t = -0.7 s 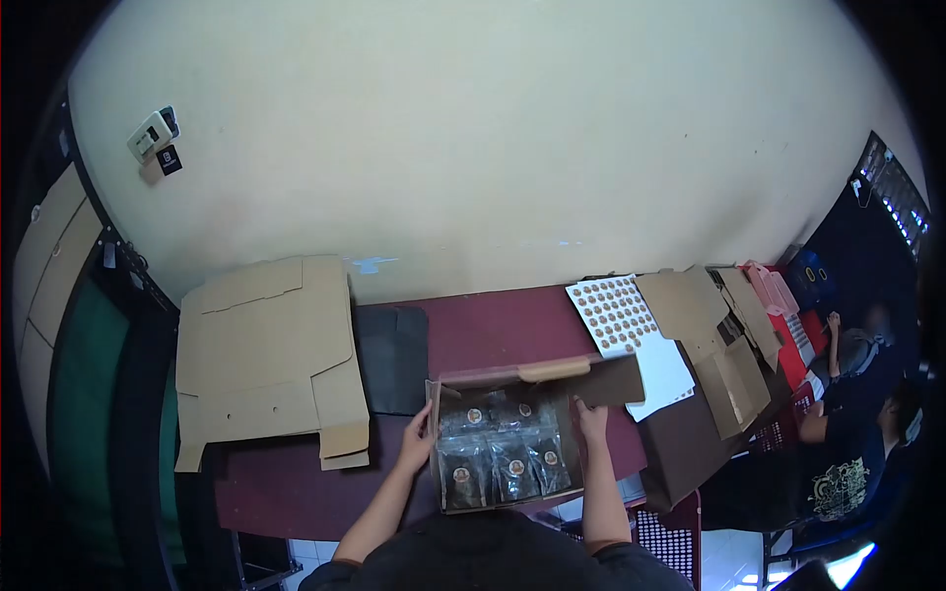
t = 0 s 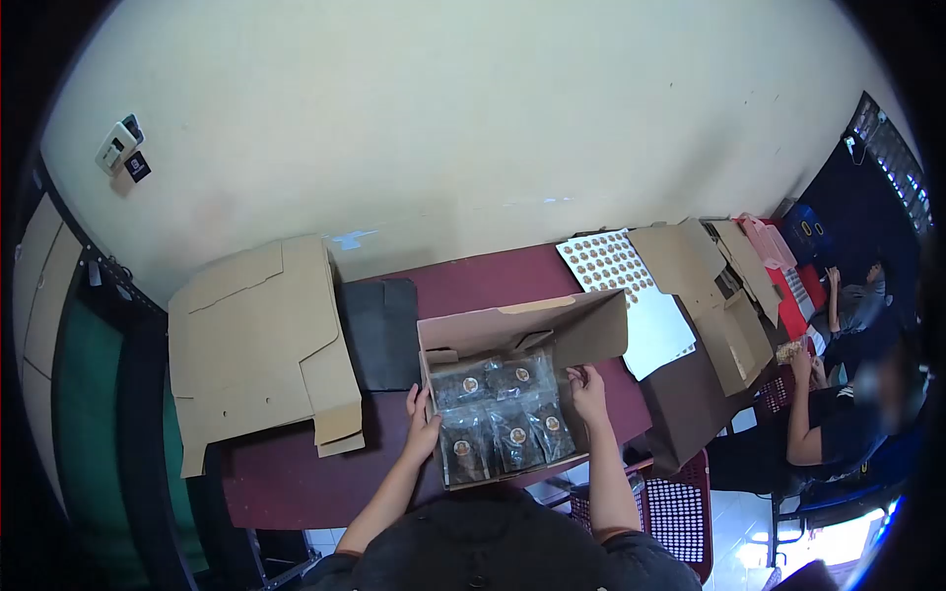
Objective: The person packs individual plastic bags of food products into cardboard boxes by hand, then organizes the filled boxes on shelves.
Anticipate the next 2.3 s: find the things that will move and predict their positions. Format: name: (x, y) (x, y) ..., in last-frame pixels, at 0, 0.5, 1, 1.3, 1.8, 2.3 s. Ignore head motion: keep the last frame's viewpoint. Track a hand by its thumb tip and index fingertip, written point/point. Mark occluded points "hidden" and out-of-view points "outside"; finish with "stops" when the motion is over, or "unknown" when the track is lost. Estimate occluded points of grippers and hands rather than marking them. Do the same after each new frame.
cardboard box with hinged lid: (506, 402) (509, 409) (501, 404) (500, 367) (500, 353) (503, 352)
left hand: (436, 416)/(427, 388) (412, 414)/(422, 412) (449, 418)/(430, 407) (446, 375)/(431, 362) (441, 396)/(431, 390) (440, 432)/(433, 420)
right hand: (573, 378)/(571, 366) (591, 391)/(587, 385) (559, 387)/(557, 388) (558, 355)/(562, 351) (539, 370)/(563, 334) (510, 418)/(500, 382)

